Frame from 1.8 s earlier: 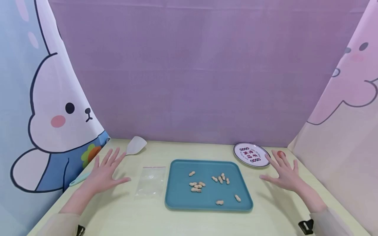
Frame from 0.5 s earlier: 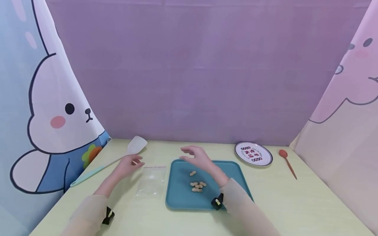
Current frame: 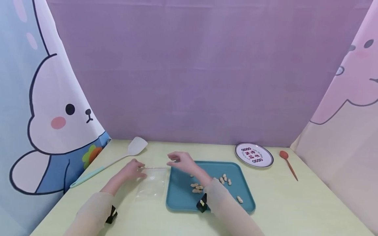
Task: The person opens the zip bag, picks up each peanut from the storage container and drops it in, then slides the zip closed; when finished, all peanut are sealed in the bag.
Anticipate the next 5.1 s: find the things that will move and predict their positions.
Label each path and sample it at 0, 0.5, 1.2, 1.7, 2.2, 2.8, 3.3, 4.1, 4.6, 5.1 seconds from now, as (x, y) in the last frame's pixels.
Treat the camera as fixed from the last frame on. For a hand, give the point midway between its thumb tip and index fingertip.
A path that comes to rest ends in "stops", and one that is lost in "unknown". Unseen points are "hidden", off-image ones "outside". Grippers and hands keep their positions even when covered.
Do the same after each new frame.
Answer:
clear zip bag: (152, 184) (152, 184) (149, 185) (151, 179) (152, 177) (155, 172) (157, 171) (159, 170) (162, 168) (164, 165)
left hand: (144, 172) (142, 174) (146, 172) (149, 162) (151, 160) (157, 159) (161, 161) (160, 162) (153, 164) (159, 162)
right hand: (166, 160) (162, 164) (162, 166) (163, 164) (163, 167) (162, 167) (162, 166) (164, 163) (172, 158) (166, 162)

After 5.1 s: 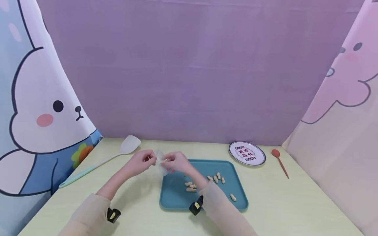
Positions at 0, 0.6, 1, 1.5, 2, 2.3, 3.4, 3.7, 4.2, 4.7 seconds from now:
left hand: (153, 161) (145, 164) (153, 159) (155, 163) stops
right hand: (160, 162) (162, 160) (158, 160) (157, 163) (157, 166) (158, 166) (186, 158) (207, 161) (221, 173) (222, 182)

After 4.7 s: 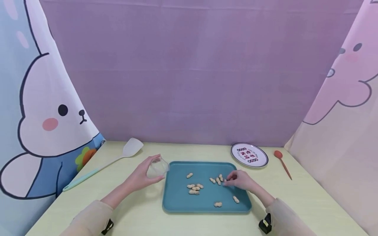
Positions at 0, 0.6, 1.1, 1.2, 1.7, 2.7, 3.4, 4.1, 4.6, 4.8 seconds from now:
peanut in shell: (226, 182) (227, 180) (225, 172) (222, 169) (200, 161) (165, 161) hidden hidden hidden hidden
right hand: (225, 183) (227, 183) (224, 173) (222, 170) (200, 163) (165, 162) (183, 161) (224, 178) (232, 195) (233, 199)

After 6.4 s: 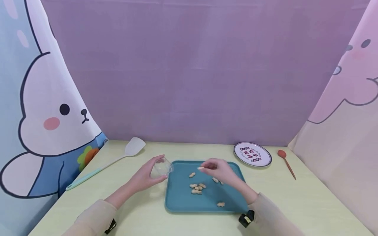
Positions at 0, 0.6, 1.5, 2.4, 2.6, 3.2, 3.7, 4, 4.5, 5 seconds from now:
peanut in shell: (201, 168) (177, 164) hidden hidden hidden hidden hidden hidden hidden hidden
peanut in shell: (224, 177) (224, 177) (224, 177) (224, 177) (224, 177) (224, 177) (223, 177) (225, 174) (221, 170) (206, 175)
right hand: (199, 170) (176, 164) (171, 164) (221, 170) (223, 172) (223, 177) (223, 180) (225, 177) (220, 170) (210, 171)

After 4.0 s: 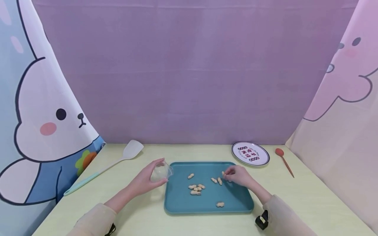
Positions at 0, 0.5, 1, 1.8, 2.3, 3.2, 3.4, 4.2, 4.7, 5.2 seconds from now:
peanut in shell: (224, 174) (219, 170) (205, 175) (204, 177) (205, 176) (189, 161) (179, 162) hidden hidden hidden
right hand: (224, 177) (219, 170) (209, 172) (203, 178) (205, 179) (188, 162) (178, 162) (167, 167) (177, 167) (203, 170)

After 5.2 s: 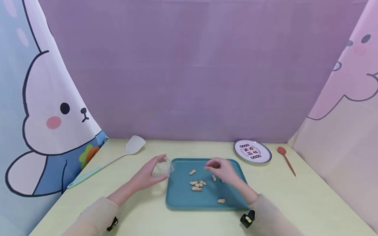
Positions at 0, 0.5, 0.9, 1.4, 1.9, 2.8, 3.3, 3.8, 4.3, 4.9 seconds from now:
peanut in shell: (222, 179) (222, 179) (222, 179) (219, 181) (219, 178) (188, 161) (170, 163) hidden hidden hidden
right hand: (204, 168) (221, 172) (222, 177) (220, 182) (220, 179) (187, 161) (171, 164) (171, 166) (183, 163) (209, 171)

